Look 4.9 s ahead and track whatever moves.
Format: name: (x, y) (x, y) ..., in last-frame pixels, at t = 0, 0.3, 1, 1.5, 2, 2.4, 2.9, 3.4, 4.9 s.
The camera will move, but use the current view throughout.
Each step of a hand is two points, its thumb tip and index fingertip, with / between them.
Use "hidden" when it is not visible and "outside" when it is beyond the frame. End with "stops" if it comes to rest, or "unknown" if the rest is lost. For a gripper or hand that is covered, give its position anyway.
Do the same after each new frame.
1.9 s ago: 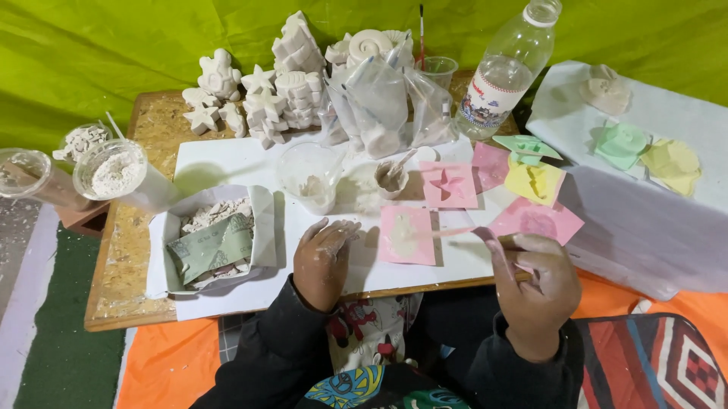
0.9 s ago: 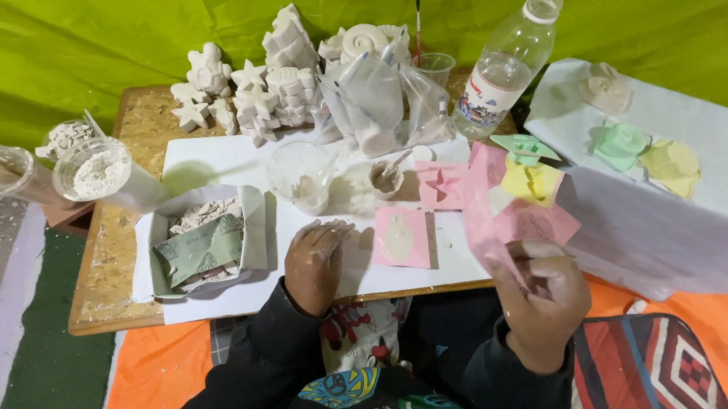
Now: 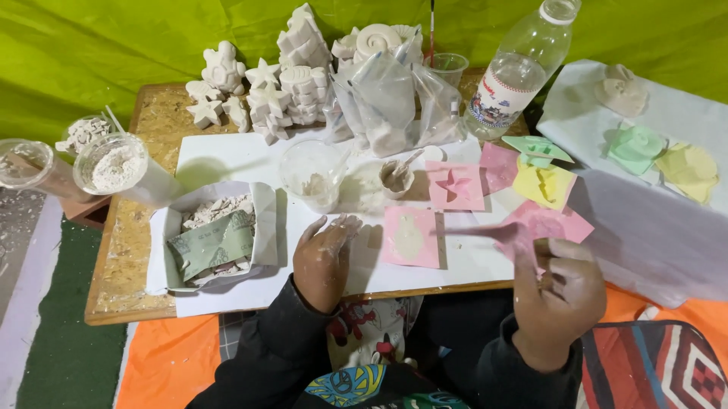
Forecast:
flat pink sheet (flexible card): (500, 233) (420, 279) (475, 256) (449, 265) (503, 230) (497, 220) (458, 267) (490, 226) (457, 250)
left hand: (345, 233)/(358, 224) (349, 236)/(355, 238) (343, 231)/(358, 226) (351, 235)/(356, 216) (349, 230)/(355, 218) (351, 235)/(355, 218) (349, 234)/(360, 231) (346, 233)/(358, 221) (355, 233)/(354, 231)
right hand: (519, 238)/(540, 275) (449, 284)/(479, 298) (476, 264)/(505, 287) (473, 267)/(496, 277) (516, 243)/(529, 266) (514, 249)/(543, 270) (486, 271)/(515, 284) (504, 244)/(524, 261) (483, 272)/(508, 289)

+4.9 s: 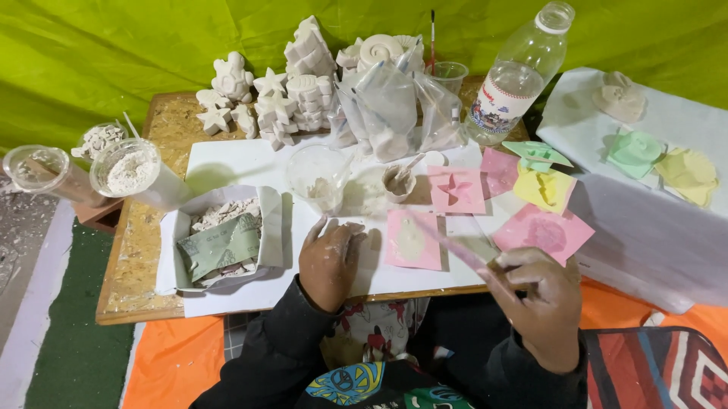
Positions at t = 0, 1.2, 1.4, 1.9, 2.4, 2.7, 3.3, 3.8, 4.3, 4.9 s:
flat pink sheet (flexible card): (458, 250) (430, 304) (458, 269) (475, 242) (463, 254) (468, 252) (472, 262) (484, 240) (461, 251) (448, 262)
right hand: (484, 271)/(509, 288) (460, 312)/(490, 315) (474, 284)/(505, 296) (492, 253)/(521, 274) (486, 268)/(518, 285) (499, 268)/(530, 280) (501, 271)/(535, 284) (496, 243)/(524, 262) (487, 264)/(506, 273) (484, 258)/(512, 274)

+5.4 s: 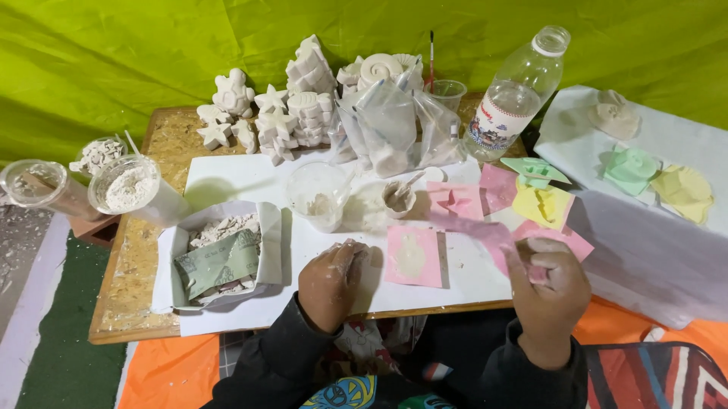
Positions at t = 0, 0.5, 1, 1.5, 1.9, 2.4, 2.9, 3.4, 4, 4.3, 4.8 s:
flat pink sheet (flexible card): (487, 234) (450, 290) (477, 225) (416, 295) (431, 294) (494, 232) (480, 252) (458, 276) (487, 245) (478, 236) (462, 282)
left hand: (361, 254)/(361, 248) (360, 255)/(362, 250) (363, 256)/(363, 249) (375, 277)/(360, 244) (364, 255)/(364, 250) stops
right hand: (506, 247)/(526, 261) (479, 290)/(507, 298) (497, 251)/(519, 266) (444, 309)/(478, 320) (462, 303)/(471, 322) (501, 256)/(518, 274) (490, 266)/(511, 283) (480, 284)/(496, 291) (489, 264)/(508, 279) (502, 265)/(527, 281) (484, 294)/(517, 307)

